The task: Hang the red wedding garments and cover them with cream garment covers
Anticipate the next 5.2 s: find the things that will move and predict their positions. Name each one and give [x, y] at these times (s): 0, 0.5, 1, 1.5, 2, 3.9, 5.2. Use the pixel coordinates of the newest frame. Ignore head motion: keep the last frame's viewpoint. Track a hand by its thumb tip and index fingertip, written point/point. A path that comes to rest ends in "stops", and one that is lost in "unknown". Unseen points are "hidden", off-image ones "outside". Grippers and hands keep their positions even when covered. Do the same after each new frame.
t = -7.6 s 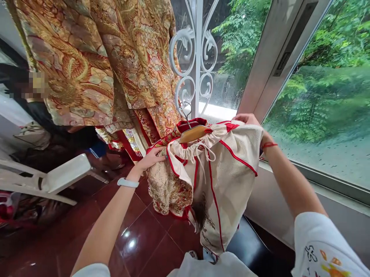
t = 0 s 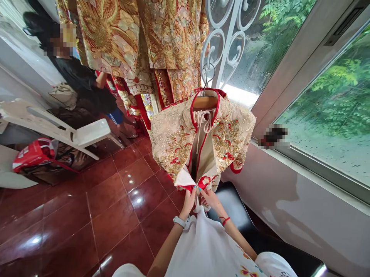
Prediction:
cream jacket with gold embroidery: [184, 144] [185, 143] [186, 143] [196, 145] [199, 142] [201, 144] [199, 137]
right hand: [198, 188]/[202, 196] [198, 184]/[200, 189] [195, 186]/[201, 192] [202, 154]/[207, 159] [215, 120]/[218, 133] [224, 162]/[225, 158] [237, 135]/[241, 124]

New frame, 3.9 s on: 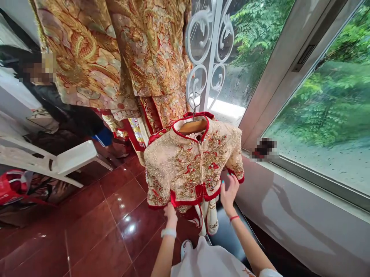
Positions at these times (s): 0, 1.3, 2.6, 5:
cream jacket with gold embroidery: [195, 163] [192, 161] [192, 171] hidden
cream drawstring skirt with red trim: [207, 215] [207, 215] [207, 215] [194, 191]
right hand: [222, 180]/[222, 175] [231, 157]/[233, 146] [191, 149]/[194, 154] unknown

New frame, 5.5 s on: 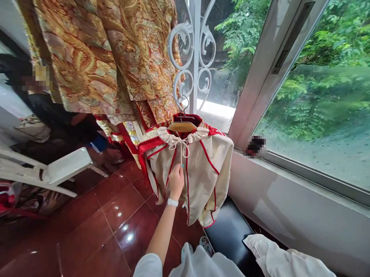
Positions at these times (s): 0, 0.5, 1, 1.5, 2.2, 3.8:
cream drawstring skirt with red trim: [191, 173] [189, 178] [189, 175] [187, 181] [188, 178] [179, 200]
left hand: [180, 169]/[185, 171] [182, 191]/[187, 186] [173, 200]/[176, 201] [195, 142]/[193, 139] [188, 145]/[192, 146] [153, 169]/[154, 168]

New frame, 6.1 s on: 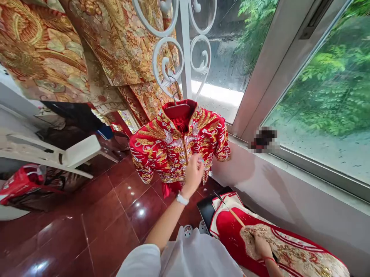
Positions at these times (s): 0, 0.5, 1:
left hand: [201, 163]/[202, 156] [180, 135]/[180, 135] [183, 147]/[185, 147]

